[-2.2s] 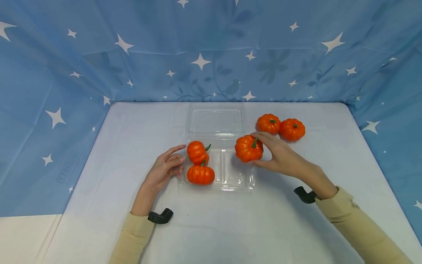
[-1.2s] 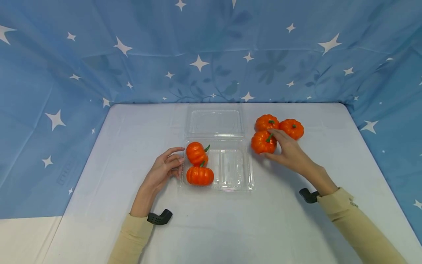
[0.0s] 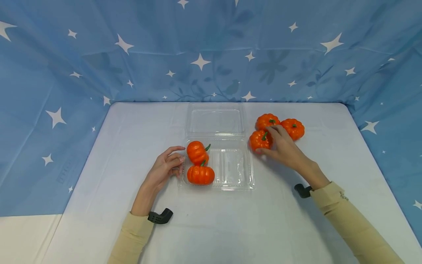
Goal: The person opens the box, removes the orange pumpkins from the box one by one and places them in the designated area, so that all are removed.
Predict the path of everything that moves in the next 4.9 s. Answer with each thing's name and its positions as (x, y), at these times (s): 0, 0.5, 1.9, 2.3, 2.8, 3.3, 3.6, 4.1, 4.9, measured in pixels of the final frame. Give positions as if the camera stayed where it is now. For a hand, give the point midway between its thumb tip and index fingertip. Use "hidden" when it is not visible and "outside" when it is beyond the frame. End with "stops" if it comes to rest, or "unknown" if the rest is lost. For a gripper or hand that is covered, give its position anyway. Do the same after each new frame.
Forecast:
small orange pumpkin: (198, 153) (198, 153) (198, 153) (198, 153) (195, 153) (194, 152) (194, 152) (195, 153) (199, 143)
right hand: (266, 139) (258, 137) (213, 145) (204, 151) (201, 152) (200, 152) (199, 152) (198, 152) (202, 144)

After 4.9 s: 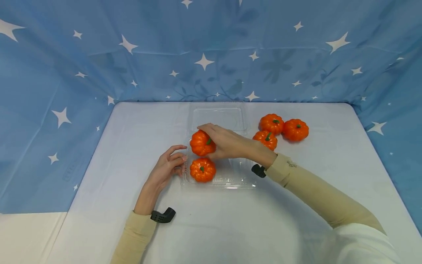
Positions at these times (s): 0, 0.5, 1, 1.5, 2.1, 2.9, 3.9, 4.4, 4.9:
small orange pumpkin: (202, 143) (211, 144) (220, 143) (237, 143) (265, 144) (290, 144) (285, 142) stops
right hand: (205, 144) (214, 144) (225, 143) (242, 143) (272, 143) (297, 142) (293, 142) (293, 136) (275, 134)

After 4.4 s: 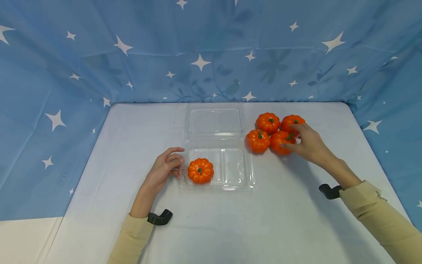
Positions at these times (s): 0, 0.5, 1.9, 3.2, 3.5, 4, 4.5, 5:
small orange pumpkin: (200, 171) (200, 171) (200, 171) (197, 171) (198, 170) (203, 166) (212, 163) (224, 156)
right hand: (290, 136) (272, 134) (215, 157) (199, 173) (200, 172) (205, 168) (214, 165) (226, 156)

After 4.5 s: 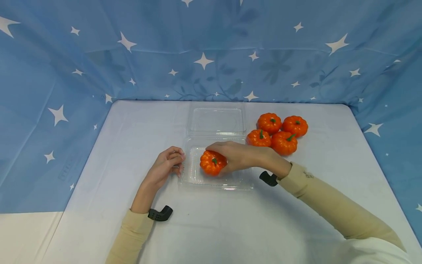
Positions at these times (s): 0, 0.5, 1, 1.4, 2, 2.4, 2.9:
small orange pumpkin: (213, 162) (226, 155) (246, 148) (264, 149) (290, 154) (310, 152) (313, 147)
right hand: (215, 163) (228, 155) (249, 150) (267, 149) (293, 155) (313, 152) (318, 147)

